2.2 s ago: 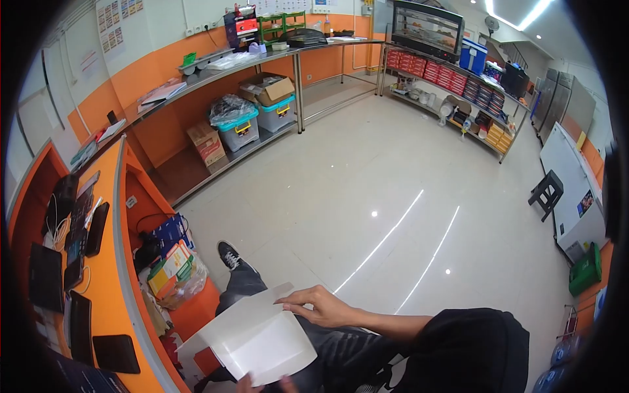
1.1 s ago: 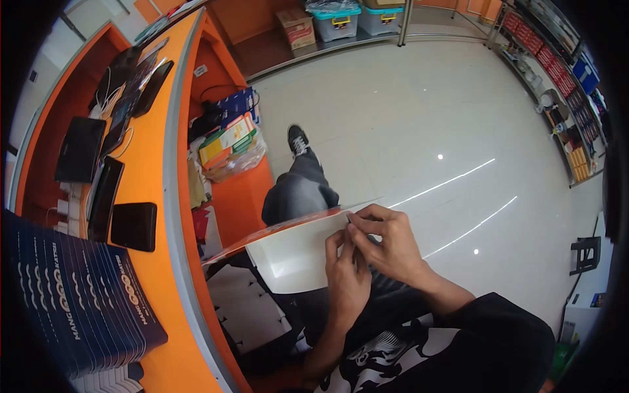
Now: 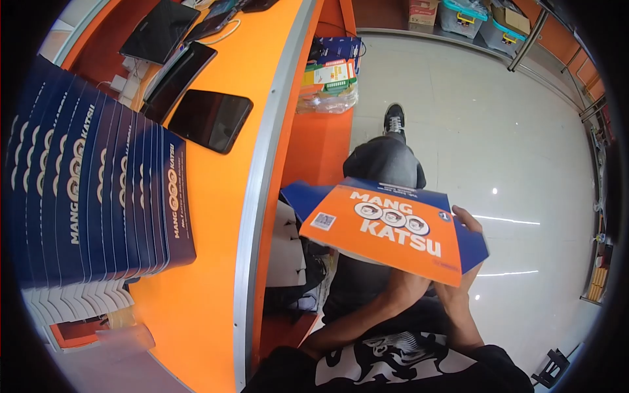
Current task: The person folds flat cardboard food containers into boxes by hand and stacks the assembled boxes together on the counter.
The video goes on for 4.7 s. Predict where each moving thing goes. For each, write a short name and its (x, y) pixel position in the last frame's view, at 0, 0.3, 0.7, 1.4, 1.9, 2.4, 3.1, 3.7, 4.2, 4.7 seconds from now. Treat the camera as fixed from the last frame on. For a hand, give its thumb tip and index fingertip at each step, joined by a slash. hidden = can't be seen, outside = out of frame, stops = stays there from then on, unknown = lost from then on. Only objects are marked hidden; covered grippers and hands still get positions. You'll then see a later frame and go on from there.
blue and orange cardboard food box: (385, 228) (391, 217) (389, 214) (456, 142) hidden hidden hidden hidden hidden hidden
left hand: (433, 261)/(434, 243) (441, 243)/(438, 234) (445, 253)/(450, 229) (337, 181)/(318, 141) unknown
right hand: (431, 243)/(446, 221) (452, 241)/(458, 218) (452, 227)/(450, 215) (539, 125)/(524, 104) unknown

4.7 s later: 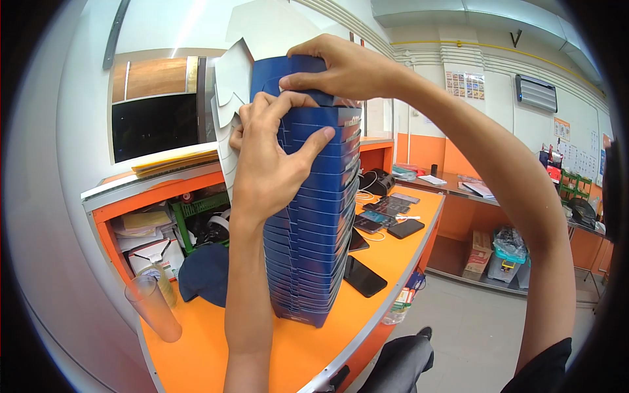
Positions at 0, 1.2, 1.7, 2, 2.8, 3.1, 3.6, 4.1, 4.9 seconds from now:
blue and orange cardboard food box: (295, 79) (313, 92) (314, 100) (322, 98) (328, 99) (322, 103) (321, 105) (332, 108) (367, 117)
left hand: (333, 132)/(309, 115) (321, 121)/(307, 114) (322, 123)/(304, 118) (321, 122)/(304, 119) (336, 103)/(309, 89) (336, 99)/(309, 98) (338, 96)/(307, 108) (363, 107)/(329, 114) (375, 121)/(347, 97)
right hand: (281, 91)/(291, 68) (264, 91)/(283, 81) (259, 104)/(272, 96) (250, 102)/(263, 112) (330, 102)/(321, 94) (324, 102)/(317, 99) (321, 105)/(324, 99) (325, 111)/(325, 108) (386, 106)/(365, 117)

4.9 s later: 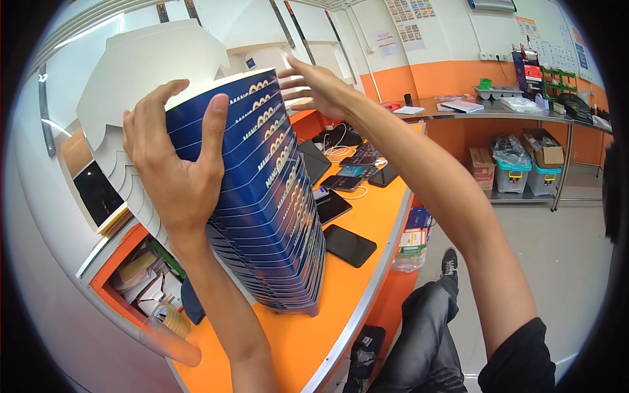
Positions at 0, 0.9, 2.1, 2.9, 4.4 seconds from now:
blue and orange cardboard food box: hidden hidden (324, 351) (433, 301) (442, 282)
left hand: (222, 101)/(186, 92) (428, 195)/(417, 165) (345, 369)/(341, 366) (427, 330)/(426, 329) (472, 316)/(475, 312)
right hand: (286, 61)/(277, 81) (416, 348)/(414, 349) outside (418, 356)/(438, 325) (471, 345)/(476, 331)

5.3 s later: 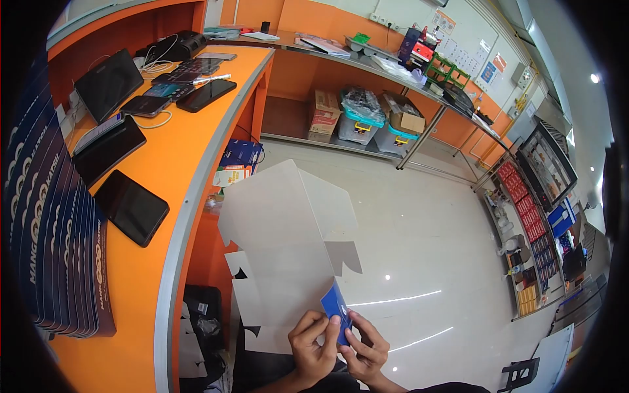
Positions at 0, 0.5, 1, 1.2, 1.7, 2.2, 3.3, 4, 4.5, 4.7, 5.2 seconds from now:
blue and orange cardboard food box: (287, 260) (302, 257) (323, 261) (312, 259) (288, 257) (279, 260) (297, 258) (290, 255) (301, 255) (307, 258) (334, 272)
left hand: (335, 319)/(337, 320) (337, 322)/(337, 306) (279, 332)/(310, 297) (286, 322)/(306, 294) (278, 311)/(293, 292) (296, 299)/(291, 285) (320, 319)/(312, 300) (309, 318)/(303, 296) (310, 321)/(308, 295) (316, 322)/(312, 293) (345, 329)/(318, 291)
right hand: (338, 345)/(341, 332) (383, 311)/(377, 290) (408, 280)/(388, 271) (389, 282)/(381, 269) (316, 343)/(302, 336) (312, 350)/(301, 342) (322, 327)/(322, 323) (323, 328)/(320, 319) (316, 329)/(321, 326) (318, 331)/(326, 329) (331, 311)/(342, 293)

